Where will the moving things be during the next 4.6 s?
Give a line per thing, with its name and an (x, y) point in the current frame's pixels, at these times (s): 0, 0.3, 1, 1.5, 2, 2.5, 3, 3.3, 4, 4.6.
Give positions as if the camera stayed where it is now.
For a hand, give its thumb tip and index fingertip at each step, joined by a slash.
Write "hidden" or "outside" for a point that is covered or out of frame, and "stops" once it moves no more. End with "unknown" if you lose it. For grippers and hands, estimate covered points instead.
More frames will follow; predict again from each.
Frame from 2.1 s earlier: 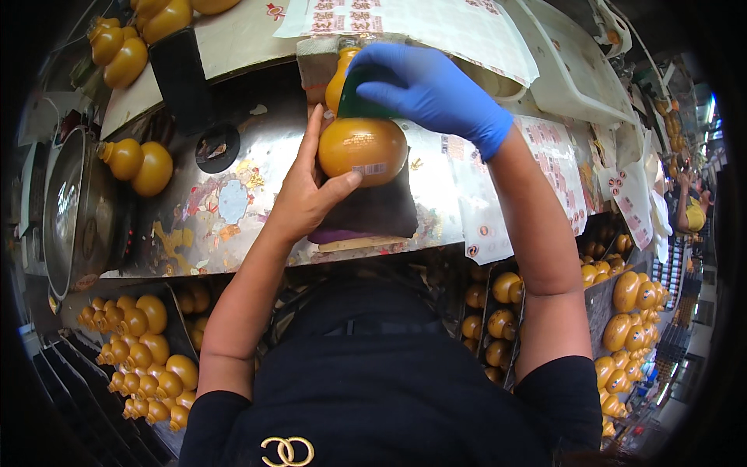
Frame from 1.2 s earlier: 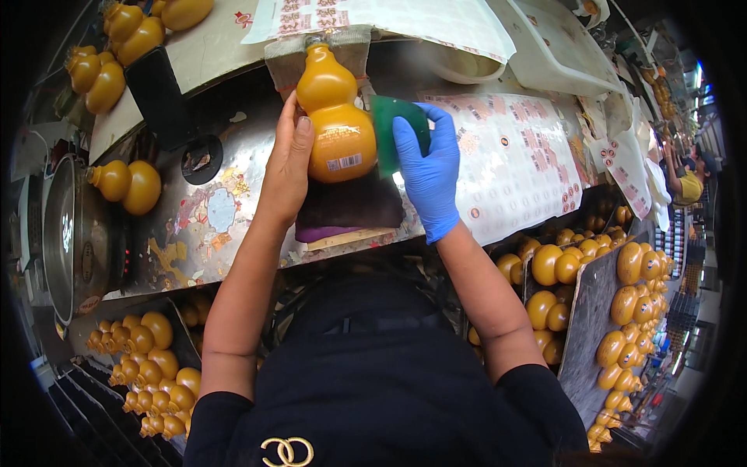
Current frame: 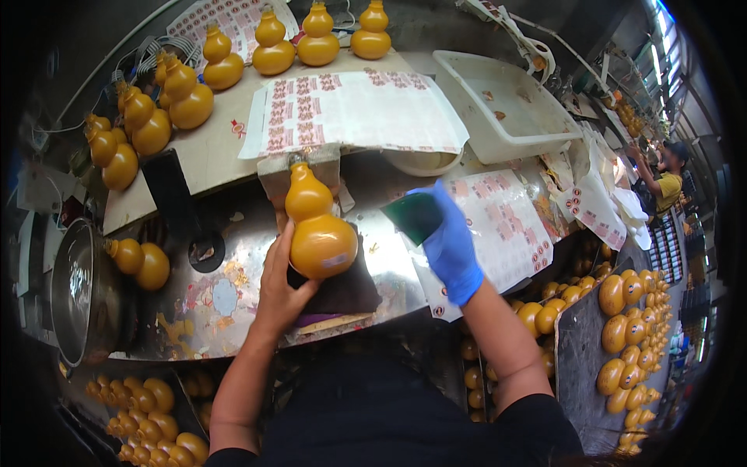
green plastic scraper: (413, 217) (407, 134) (434, 201) (418, 211) (403, 248) (387, 286) stops
decal with Chinese lettering: hidden hidden (383, 135) (396, 157) (361, 200) (324, 248) (319, 242) stops
left hand: (321, 279)/(288, 223) (327, 277)/(285, 227) (326, 278)/(288, 228) (328, 274)/(289, 221) (329, 274)/(290, 218) (306, 238)/(291, 206) (308, 257)/(290, 216) (310, 258)/(293, 219) (308, 252)/(292, 220) (309, 251)/(294, 220)
right hand: (433, 188)/(416, 193) (401, 99)/(392, 90) (402, 163)/(398, 128) (403, 164)/(404, 164) (337, 257)/(330, 238) (342, 236)/(345, 230) (338, 249)/(339, 220) (339, 246)/(339, 222) (340, 243)/(340, 221) (344, 235)/(338, 223)

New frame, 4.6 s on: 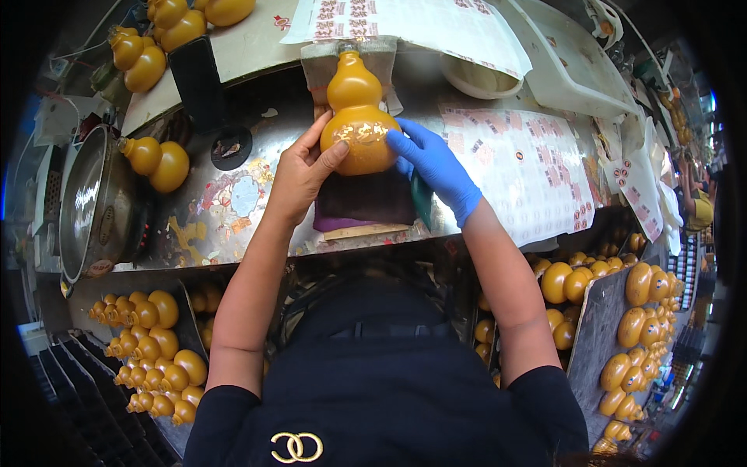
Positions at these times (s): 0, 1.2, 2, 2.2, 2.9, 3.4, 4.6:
green plastic scraper: (421, 200) (419, 187) (420, 164) (372, 168) (417, 188) (424, 172) (414, 175)
left hand: (348, 144)/(334, 115) (344, 143)/(332, 113) (339, 140)/(332, 114) (333, 131)/(337, 113) (347, 128)/(342, 116) (329, 127)/(337, 118) (332, 118)/(334, 110)
right hand: (389, 134)/(382, 125) (411, 128)/(396, 127) (418, 160)/(430, 154) (378, 188)/(379, 179) (385, 128)/(381, 140) (394, 122)/(381, 147) (389, 109)/(375, 134)

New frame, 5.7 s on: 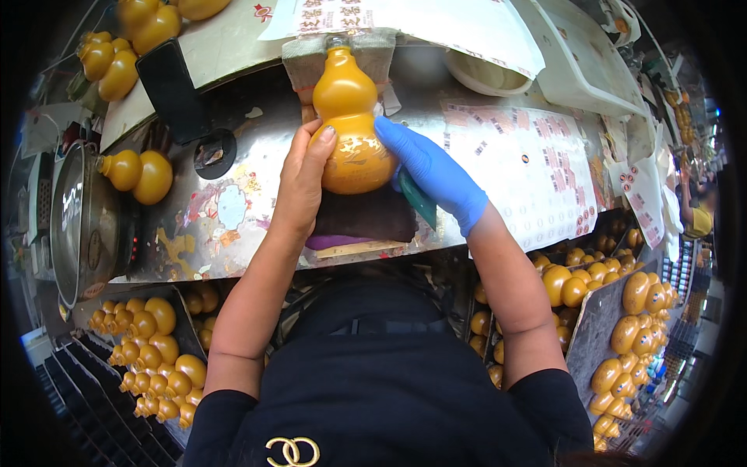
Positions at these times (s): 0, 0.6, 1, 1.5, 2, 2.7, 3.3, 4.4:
green plastic scraper: (418, 198) (422, 141) (412, 164) (378, 136) (374, 106) (404, 131) (425, 139) (345, 89)
left hand: (325, 127)/(336, 122) (314, 132)/(321, 111) (309, 135)/(323, 117) (314, 139)/(326, 116) (363, 133)/(316, 91) (326, 123)/(322, 98) (316, 132)/(319, 101) (306, 129)/(329, 112)
right hand: (383, 123)/(369, 142) (436, 131)/(421, 123) (410, 160)/(417, 150) (378, 142)/(370, 114) (370, 107)/(365, 79) (403, 125)/(409, 114) (417, 140)/(436, 123) (351, 94)/(346, 65)

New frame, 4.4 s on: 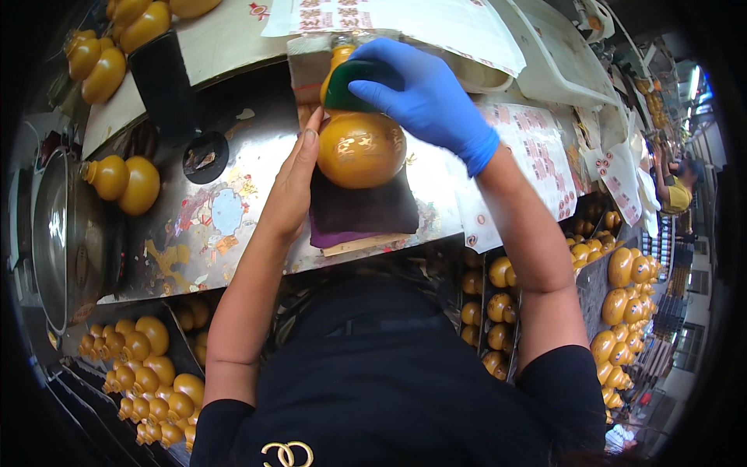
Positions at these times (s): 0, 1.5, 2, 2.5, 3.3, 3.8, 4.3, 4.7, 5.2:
green plastic scraper: (356, 88) (529, 217) (505, 240) (511, 253) (497, 267) (531, 206) (440, 94) (437, 143) (423, 145)
small round emblem decal: (508, 151) (508, 151) (508, 185) (508, 224) (506, 232) (512, 144) (351, 88) stops
left hand: (312, 128)/(327, 111) (235, 135)/(262, 115) (232, 146)/(256, 123) (231, 144)/(255, 122) (238, 119)/(264, 102) (317, 92)/(314, 81) (332, 85)/(335, 78) stops
right hand: (362, 92)/(357, 64) (530, 192)/(519, 184) (514, 206)/(506, 185) (514, 221)/(511, 231) (507, 235)/(503, 239) (513, 151)/(511, 148) (358, 92)/(362, 80) (376, 74)/(372, 97) (364, 80)/(361, 108)

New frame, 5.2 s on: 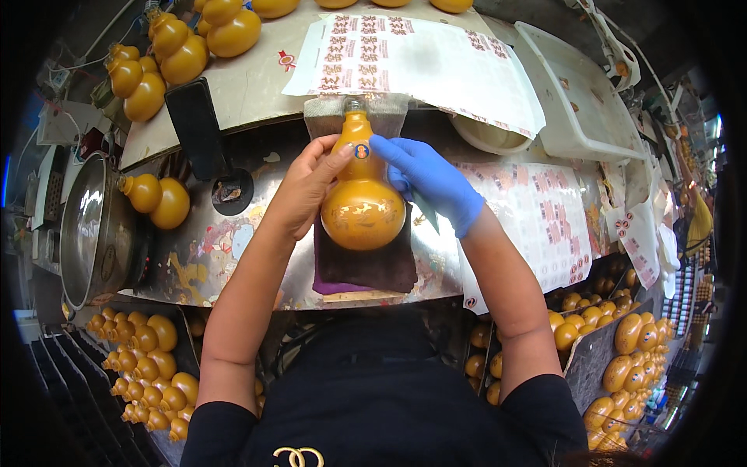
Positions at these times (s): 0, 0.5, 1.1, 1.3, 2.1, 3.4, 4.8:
green plastic scraper: (425, 210) (421, 210) (420, 212) (423, 209) (418, 212) (371, 192) (388, 136)
right hand: (372, 146)/(372, 168) (366, 146)/(372, 169) (364, 151)/(372, 166) (371, 141)/(370, 168) (372, 140)/(371, 163) (385, 187)/(373, 174) (379, 126)/(393, 112)

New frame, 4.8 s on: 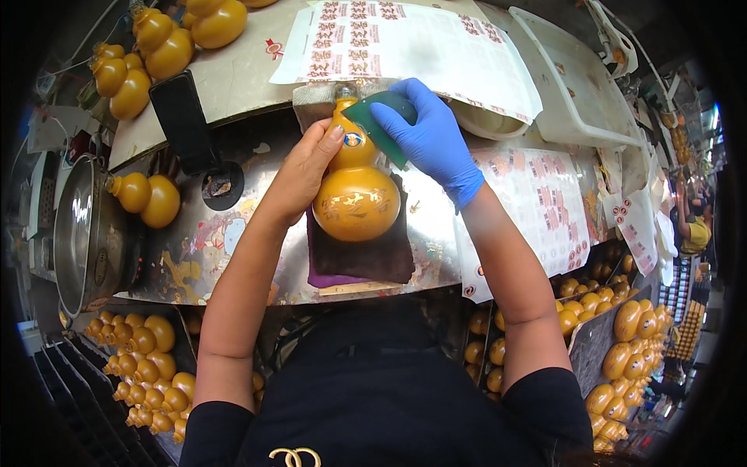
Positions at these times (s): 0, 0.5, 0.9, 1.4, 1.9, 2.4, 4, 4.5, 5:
yellow gourd-shaped bottle: (355, 177) (354, 178) (352, 179) (379, 240) (602, 316) (611, 331) hidden hidden hidden
green plastic scraper: (381, 123) (356, 171) (375, 125) (386, 231) (599, 348) (619, 353) hidden (386, 318) (388, 313)
small round emblem decal: (353, 140) (353, 138) (350, 144) (479, 224) (603, 324) hidden hidden hidden hidden
yellow gourd-shaped bottle: hidden hidden hidden hidden hidden hidden hidden (53, 243) (68, 238)
left hand: (333, 125)/(353, 126) (328, 122)/(352, 122) (327, 113)/(355, 125) (346, 188)/(357, 162) (319, 219)/(344, 146) (286, 178)/(302, 129) unknown
right hand: (371, 112)/(385, 97) (377, 182)/(362, 179) (381, 113)/(379, 100) (348, 183)/(372, 151) (650, 311)/(649, 295) (647, 334)/(644, 335) (401, 282)/(395, 261) (375, 270)/(365, 260) (376, 266)/(368, 258)

